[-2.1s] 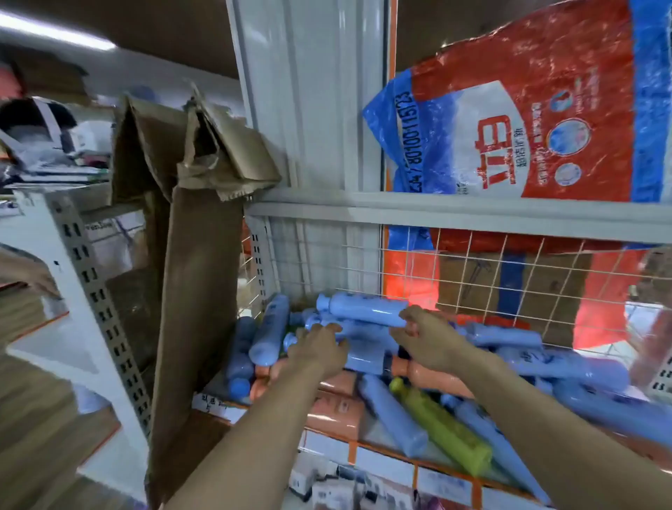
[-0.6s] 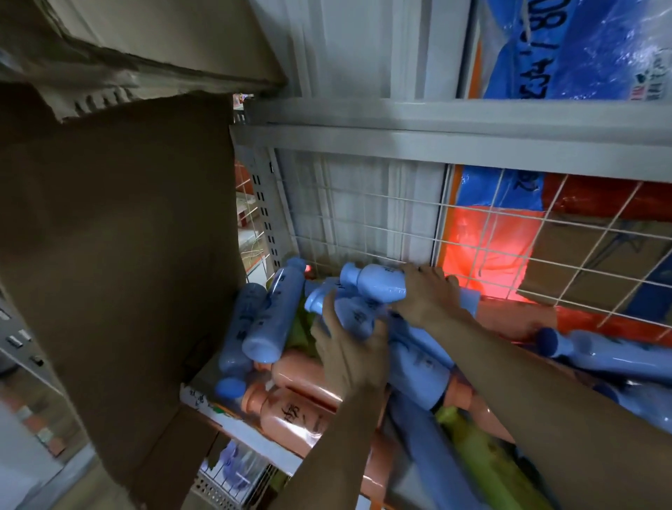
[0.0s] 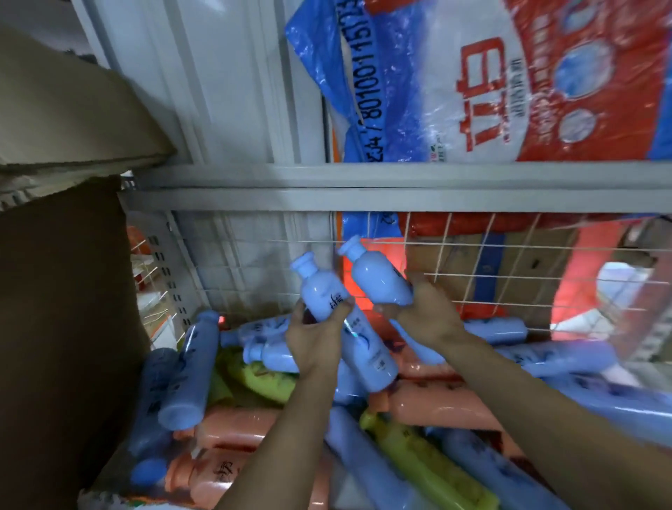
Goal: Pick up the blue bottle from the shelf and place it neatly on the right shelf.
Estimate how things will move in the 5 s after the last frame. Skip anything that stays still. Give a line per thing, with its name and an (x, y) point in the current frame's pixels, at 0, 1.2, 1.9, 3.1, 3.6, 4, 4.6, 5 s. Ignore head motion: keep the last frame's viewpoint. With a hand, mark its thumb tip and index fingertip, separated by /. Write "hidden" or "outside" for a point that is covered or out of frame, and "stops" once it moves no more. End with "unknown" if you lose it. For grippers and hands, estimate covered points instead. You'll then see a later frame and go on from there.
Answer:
large blue bottle: (346, 323) outside outside outside outside outside outside outside
large blue bottle: (394, 298) outside outside outside outside outside outside outside
left hand: (347, 299)/(327, 297) outside outside outside outside outside outside outside
right hand: (373, 304)/(399, 271) outside outside outside outside outside outside outside

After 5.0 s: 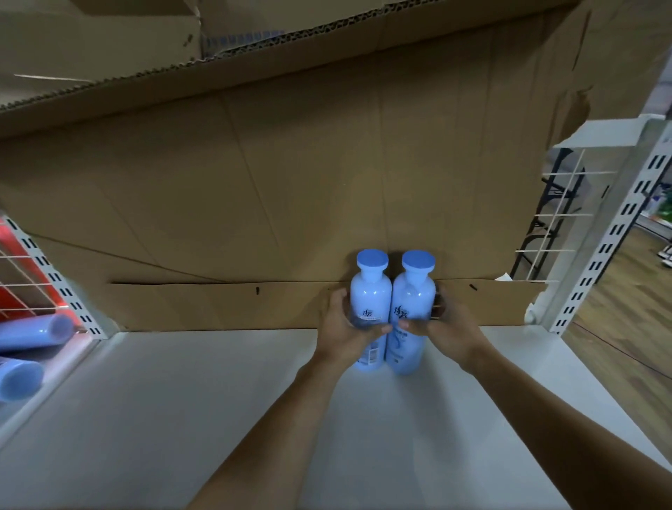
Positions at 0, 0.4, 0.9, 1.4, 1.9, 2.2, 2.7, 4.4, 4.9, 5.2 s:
large blue bottle: (411, 311) (410, 308) (421, 309) (413, 300) (414, 301) (421, 298) stops
left hand: (396, 330)/(363, 299) (408, 322)/(363, 290) (404, 328)/(372, 289) (380, 326)/(365, 290) (383, 325)/(359, 287) (283, 300)/(273, 285) outside outside outside outside
right hand: (397, 323)/(410, 293) (399, 315)/(410, 290) (402, 325)/(422, 294) (400, 315)/(415, 289) (396, 317)/(419, 299) (338, 296)/(343, 282) outside outside outside outside/(1, 317)

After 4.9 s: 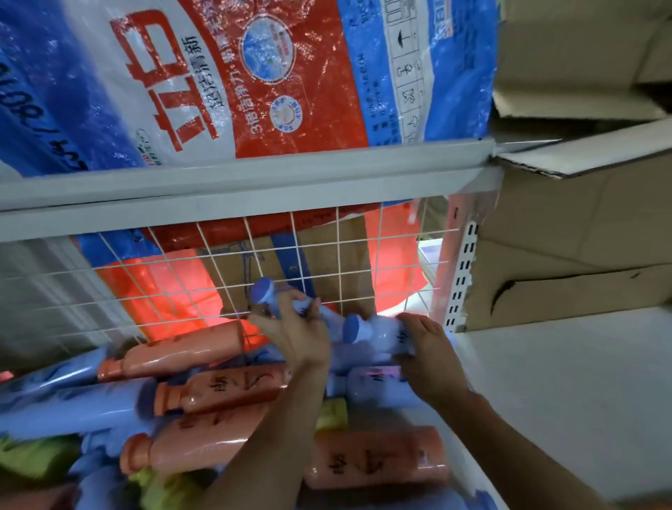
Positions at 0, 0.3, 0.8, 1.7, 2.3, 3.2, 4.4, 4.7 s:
small blue bottle: (299, 310) (445, 279) (657, 304) (605, 293) (595, 302) (591, 303) (585, 301) (584, 295)
small blue bottle: (386, 334) (506, 309) outside (594, 297) (595, 300) (591, 302) (579, 299) (581, 295)
left hand: (314, 300)/(300, 295) (454, 290)/(446, 270) (670, 315)/(660, 279) (613, 303)/(595, 280) (600, 313)/(584, 287) (612, 317)/(574, 292) (602, 322)/(569, 294) (563, 331)/(547, 316)
right hand: (401, 361)/(397, 323) (491, 338)/(512, 320) outside (603, 315)/(605, 294) (614, 317)/(608, 290) (614, 315)/(613, 285) (612, 314)/(611, 291) (611, 329)/(607, 321)

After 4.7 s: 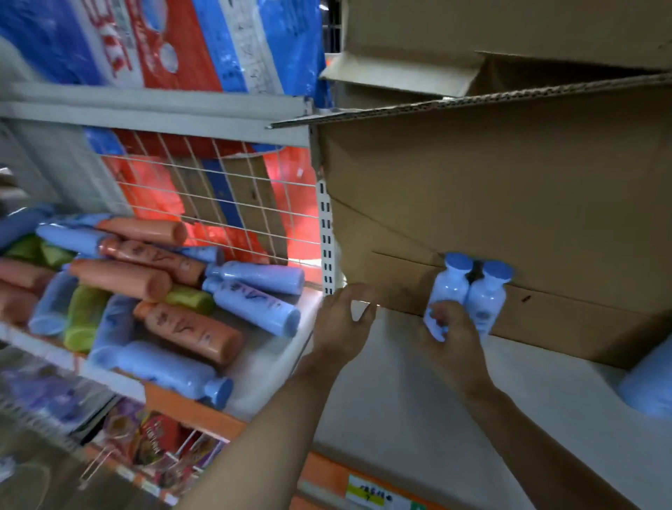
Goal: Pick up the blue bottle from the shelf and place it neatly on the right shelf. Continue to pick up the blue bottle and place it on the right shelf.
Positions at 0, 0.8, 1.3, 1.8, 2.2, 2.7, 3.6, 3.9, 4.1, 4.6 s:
large blue bottle: (21, 224) (21, 224) (21, 224) (16, 224) (26, 230) (58, 185) (324, 337) (594, 468) outside outside
large blue bottle: (76, 238) (76, 238) (76, 238) (81, 241) (78, 237) (64, 192) (354, 431) outside outside outside
left hand: (372, 305)/(369, 290) (33, 279)/(39, 275) outside (4, 218)/(16, 222) (14, 231)/(1, 215) (29, 199)/(23, 171) (293, 410)/(323, 320) outside/(575, 492) outside outside
right hand: (415, 320)/(426, 316) (64, 267)/(88, 253) (19, 231)/(39, 226) (55, 257)/(56, 226) (61, 235)/(67, 208) (26, 192)/(55, 180) (303, 417)/(316, 434) outside outside outside

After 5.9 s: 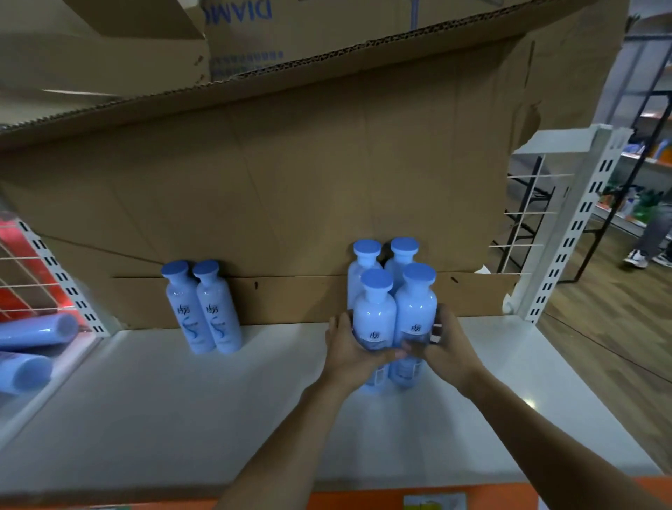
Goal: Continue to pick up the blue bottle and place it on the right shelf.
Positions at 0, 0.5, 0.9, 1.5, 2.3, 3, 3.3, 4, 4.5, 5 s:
large blue bottle: (374, 326) (370, 325) (369, 324) (369, 323) (368, 318) (367, 305) stops
large blue bottle: (413, 323) (411, 323) (409, 324) (409, 324) (407, 316) (410, 297) stops
left hand: (412, 356)/(371, 316) (386, 352)/(359, 309) (388, 350)/(361, 306) (383, 349)/(362, 313) (379, 343)/(363, 308) (339, 338)/(324, 312) (155, 382)/(153, 358) outside outside outside
right hand: (402, 342)/(419, 310) (401, 340)/(420, 308) (405, 341)/(416, 310) (393, 338)/(410, 308) (396, 340)/(410, 310) (394, 353)/(409, 350) (207, 371)/(227, 342) outside outside (4, 335)/(20, 316)

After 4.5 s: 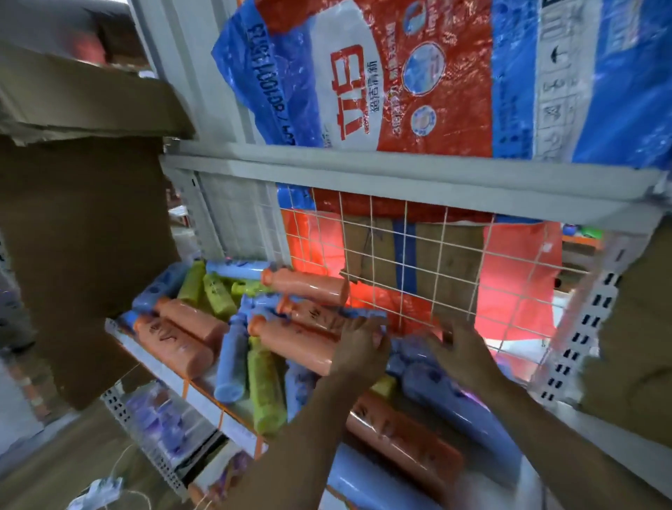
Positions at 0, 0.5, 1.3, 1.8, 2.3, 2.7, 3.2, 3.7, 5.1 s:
large blue bottle: (457, 410) (457, 409) (484, 405) outside hidden hidden hidden hidden hidden
large blue bottle: (441, 358) (451, 357) (523, 396) outside hidden hidden hidden hidden hidden
left hand: (385, 337)/(384, 333) (455, 366)/(419, 350) (499, 368)/(475, 366) outside unknown
right hand: (425, 339)/(424, 331) (455, 363)/(456, 342) (516, 416)/(542, 405) outside unknown

